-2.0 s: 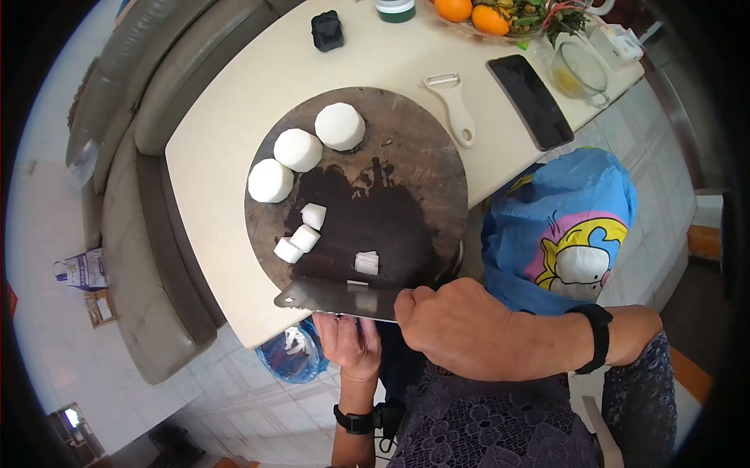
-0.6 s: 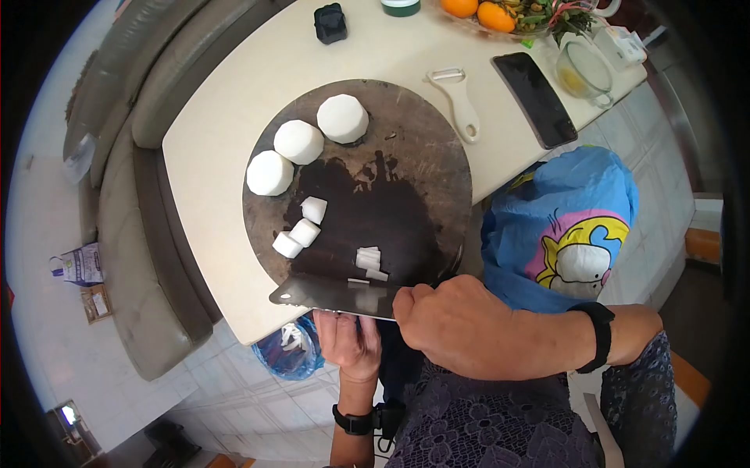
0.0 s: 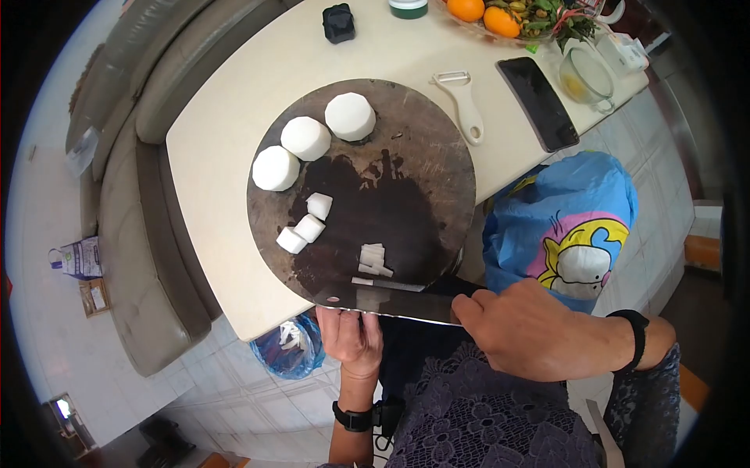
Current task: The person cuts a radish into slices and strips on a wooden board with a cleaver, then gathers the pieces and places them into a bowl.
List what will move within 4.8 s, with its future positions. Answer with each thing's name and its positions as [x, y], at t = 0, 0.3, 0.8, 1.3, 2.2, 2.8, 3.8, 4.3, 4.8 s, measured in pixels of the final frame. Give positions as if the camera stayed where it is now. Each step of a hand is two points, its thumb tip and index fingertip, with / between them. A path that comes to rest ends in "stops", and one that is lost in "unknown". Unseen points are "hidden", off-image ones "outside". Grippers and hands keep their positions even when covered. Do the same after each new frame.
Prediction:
steel cleaver with black handle: [404, 304] [405, 303] [365, 298] [397, 246] [415, 249] [423, 224] [444, 182] [434, 198] [426, 213]
white radish wedge: [319, 205] [319, 205] [319, 205] [319, 205] [319, 205] [319, 205] [324, 203] [343, 245] [363, 290]
left hand: [364, 299]/[360, 295] [363, 301]/[359, 292] [365, 301]/[358, 292] [356, 297]/[347, 289] [353, 286]/[348, 286] [371, 291]/[355, 268] [325, 221]/[312, 197] unknown
right hand: [489, 340]/[483, 318] [490, 338]/[483, 314] [434, 335]/[433, 322] [466, 284]/[475, 285] [473, 275]/[493, 292] [478, 263]/[492, 282] [479, 233]/[488, 257] unknown

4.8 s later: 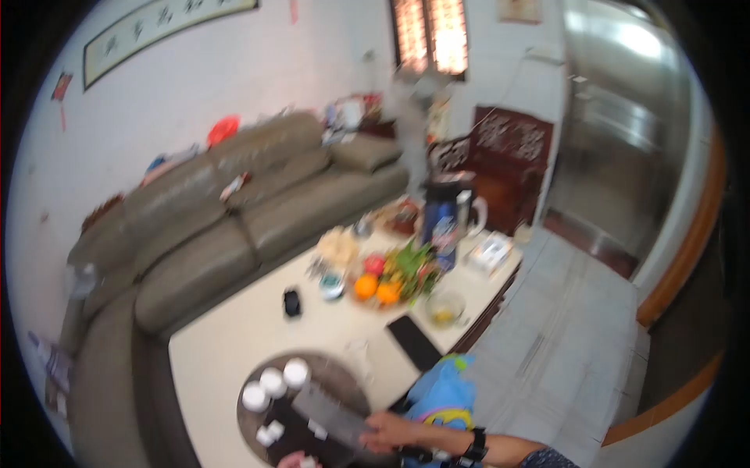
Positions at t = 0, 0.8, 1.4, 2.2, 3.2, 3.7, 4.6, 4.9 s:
steel cleaver with black handle: [337, 421] [336, 423] [332, 421] [329, 456] [325, 460] [316, 455] [316, 461] [306, 456]
left hand: [298, 462]/[300, 451] [304, 462]/[303, 451] [317, 461]/[316, 454] [325, 467]/[317, 460] outside outside stops
right hand: [358, 439]/[371, 445] [360, 442]/[372, 446] [359, 442]/[373, 445] [382, 462]/[375, 456] [374, 466]/[366, 453] [362, 466]/[360, 458] outside/[362, 460] outside/[346, 462]

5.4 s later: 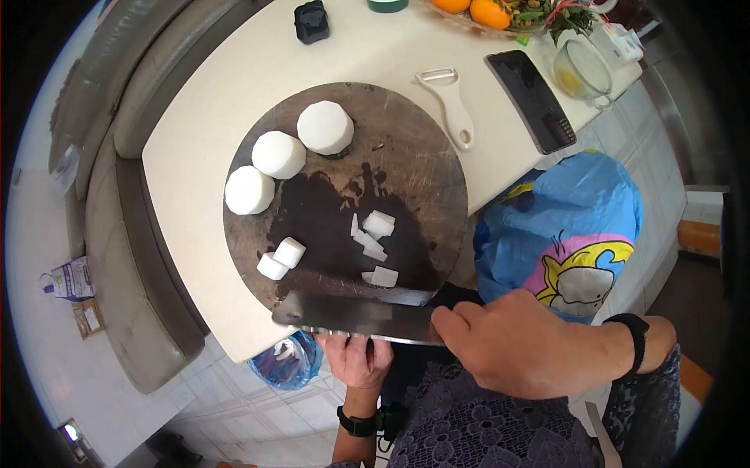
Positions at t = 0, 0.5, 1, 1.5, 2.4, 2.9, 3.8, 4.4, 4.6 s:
steel cleaver with black handle: [375, 318] [386, 336] [369, 335] [359, 316] [373, 337] [357, 320] [367, 337] [352, 299] [358, 251]
white radish wedge: [368, 294] [366, 308] stops
left hand: [377, 322]/[368, 321] [381, 329]/[367, 323] [380, 329]/[368, 323] [370, 325]/[369, 322] [380, 330]/[370, 325] [370, 323]/[370, 324] [383, 328]/[370, 324] [366, 325]/[361, 319] [328, 324]/[321, 312]
right hand: [471, 350]/[464, 329] [477, 364]/[458, 324] [453, 361]/[438, 326] [442, 350]/[440, 334] [465, 362]/[464, 341] [440, 351]/[440, 339] [458, 363]/[457, 343] [428, 323]/[427, 315] [430, 287]/[454, 295]

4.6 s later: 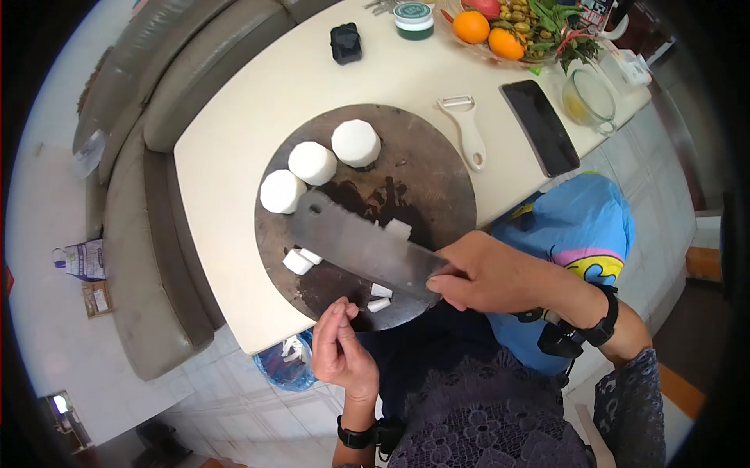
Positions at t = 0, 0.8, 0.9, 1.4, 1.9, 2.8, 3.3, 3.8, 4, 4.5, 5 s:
steel cleaver with black handle: [377, 248] [408, 208] [415, 201] [441, 182] [446, 186] [451, 180] [409, 293] [410, 272] [407, 273] [408, 281] [395, 308]
thin white radish slice: [381, 290] [374, 275] [383, 289] [383, 289] [386, 288] [366, 241] stops
left hand: [344, 314]/[339, 303] [366, 275]/[369, 261] [372, 271]/[374, 257] [361, 281]/[363, 269] [381, 291]/[381, 280] [378, 265]/[383, 254] [378, 321]/[379, 313] [372, 310]/[376, 302] [378, 311]/[373, 297] [381, 308]/[382, 300] [378, 318]/[377, 312]
right hand: [436, 282]/[456, 292] [455, 260]/[467, 284] [460, 259]/[472, 283] [480, 237]/[488, 265] [482, 243]/[494, 272] [482, 239]/[493, 268] [473, 327]/[478, 314] [472, 309]/[476, 301] [468, 310]/[472, 302] [467, 315]/[474, 309] [485, 344]/[481, 324]

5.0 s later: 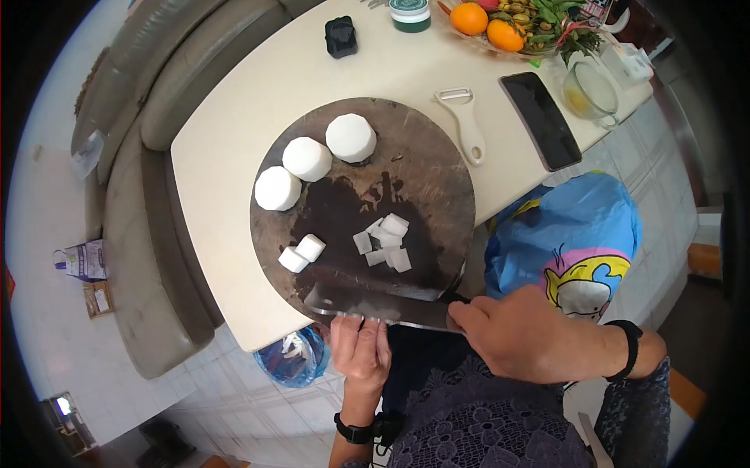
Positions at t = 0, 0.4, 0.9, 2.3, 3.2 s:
steel cleaver with black handle: [393, 308] [408, 323] [392, 319] [362, 311] [386, 319]
right hand: [485, 346]/[481, 326] [492, 352]/[484, 326] [480, 349]/[468, 319] [431, 346]/[424, 322] [469, 357]/[461, 333]

